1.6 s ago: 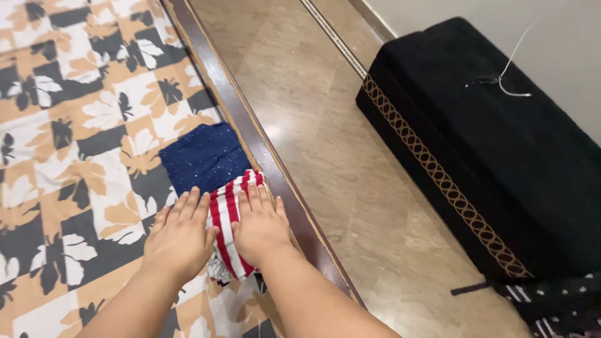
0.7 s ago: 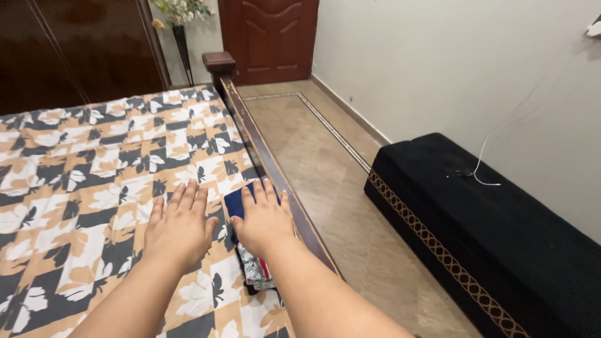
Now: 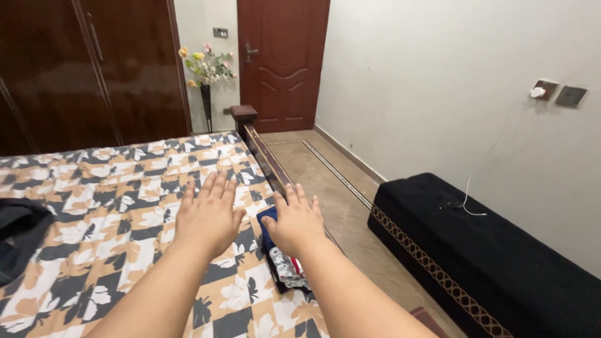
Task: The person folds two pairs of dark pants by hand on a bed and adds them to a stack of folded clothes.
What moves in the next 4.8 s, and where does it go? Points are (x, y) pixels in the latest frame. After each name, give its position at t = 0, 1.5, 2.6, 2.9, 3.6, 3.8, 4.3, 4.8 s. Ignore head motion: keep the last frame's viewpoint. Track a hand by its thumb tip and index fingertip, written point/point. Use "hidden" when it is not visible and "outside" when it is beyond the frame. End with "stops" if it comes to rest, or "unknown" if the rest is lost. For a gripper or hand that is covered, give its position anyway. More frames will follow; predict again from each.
left hand: (241, 210)/(231, 178) outside unknown
right hand: (265, 220)/(278, 192) outside unknown

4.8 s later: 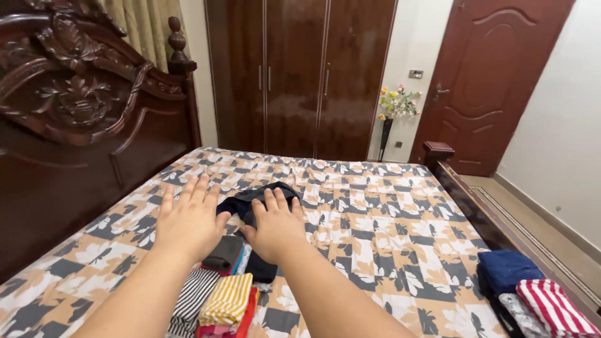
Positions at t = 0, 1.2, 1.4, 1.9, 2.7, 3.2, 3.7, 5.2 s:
faded black jeans: (263, 192) (263, 192) (263, 192) (263, 192) (263, 192) (266, 191) (265, 190) (396, 242)
left hand: (226, 215)/(214, 185) (245, 214)/(238, 193) (250, 216)/(244, 196) (253, 216)/(249, 201) (242, 226)/(238, 218) (239, 217)/(236, 207) (239, 181)/(235, 168) (370, 159)/(361, 128)
right hand: (243, 228)/(258, 200) (252, 227)/(263, 208) (257, 229)/(266, 212) (257, 228)/(263, 215) (241, 235)/(243, 228) (249, 226)/(255, 228) (275, 165)/(280, 165) (398, 125)/(404, 121)

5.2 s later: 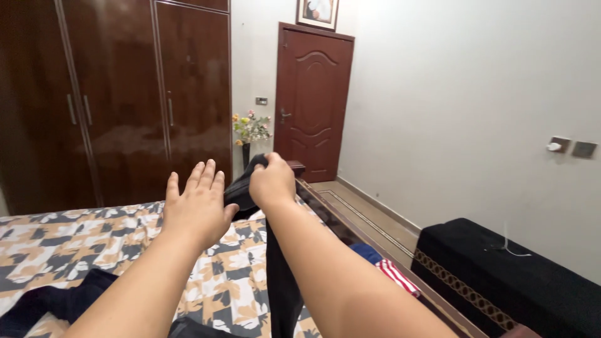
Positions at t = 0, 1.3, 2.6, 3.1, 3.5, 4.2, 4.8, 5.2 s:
faded black jeans: (282, 282) outside stops
left hand: (234, 206)/(219, 171) (213, 249)/(204, 212) (240, 335)/(234, 294) (256, 329)/(248, 295) (261, 330)/(252, 298) outside/(266, 308) outside outside
right hand: (259, 163)/(265, 157) (220, 254)/(241, 208) outside/(265, 287) (258, 336)/(273, 290) (265, 337)/(275, 293) outside/(286, 305) outside outside

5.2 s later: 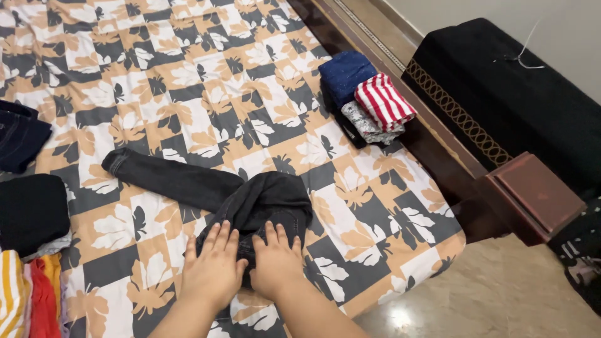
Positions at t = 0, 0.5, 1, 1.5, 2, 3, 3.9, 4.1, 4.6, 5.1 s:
faded black jeans: (254, 202) (254, 202) (254, 202) (254, 202) (264, 206) (200, 117) outside outside outside outside
left hand: (244, 262)/(233, 231) (245, 276)/(238, 248) (252, 286)/(252, 251) (254, 278)/(254, 239) (254, 284)/(255, 239) outside outside unknown
right hand: (255, 275)/(257, 236) (252, 285)/(253, 273) (263, 278)/(261, 257) (260, 283)/(261, 278) (264, 258)/(258, 252) outside unknown

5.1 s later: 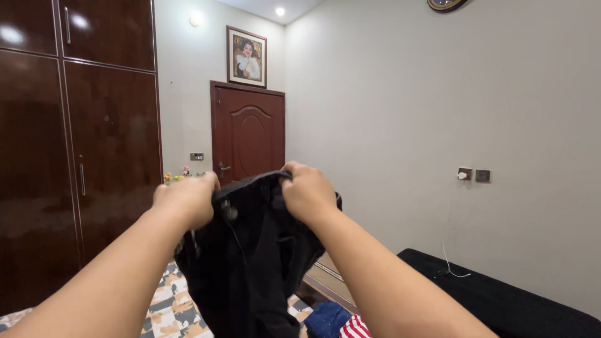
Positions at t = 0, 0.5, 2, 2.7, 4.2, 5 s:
faded black jeans: (254, 263) (241, 272) (242, 271) (231, 272) (232, 279) (260, 269)
left hand: (199, 206)/(212, 191) (211, 191)/(203, 192) (243, 211)/(244, 176) (231, 189)/(206, 186) (223, 204)/(205, 199) (257, 182)/(253, 188)
right hand: (283, 176)/(282, 174) (271, 222)/(298, 205) (278, 191)/(271, 188) (276, 195)/(281, 198) (267, 200)/(278, 207) (249, 181)/(244, 175)

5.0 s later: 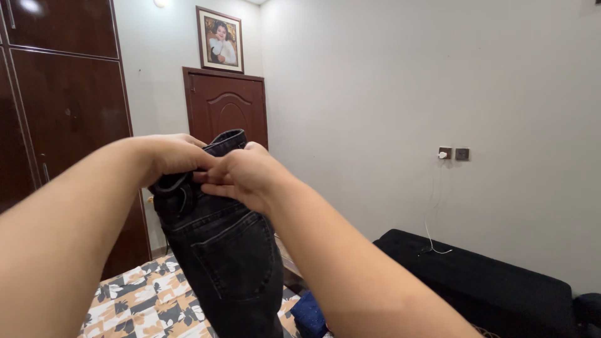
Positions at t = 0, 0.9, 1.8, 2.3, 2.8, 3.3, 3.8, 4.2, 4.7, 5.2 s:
faded black jeans: (235, 263) (218, 239) (216, 258) (211, 255) (218, 261) (263, 273) (319, 273) (362, 222) outside outside
left hand: (223, 170)/(220, 177) (192, 118)/(197, 109) (176, 145)/(186, 129) (167, 137)/(175, 124) (176, 146)/(182, 133) (233, 172)/(238, 153) (257, 195)/(258, 185) (282, 163)/(279, 151) outside/(183, 331) outside
right hand: (213, 171)/(207, 164) (291, 200)/(288, 224) (278, 223)/(253, 236) (272, 226)/(232, 246) (252, 266)/(249, 252) (300, 290)/(296, 273) (343, 276)/(338, 267) (391, 234)/(385, 216) outside outside

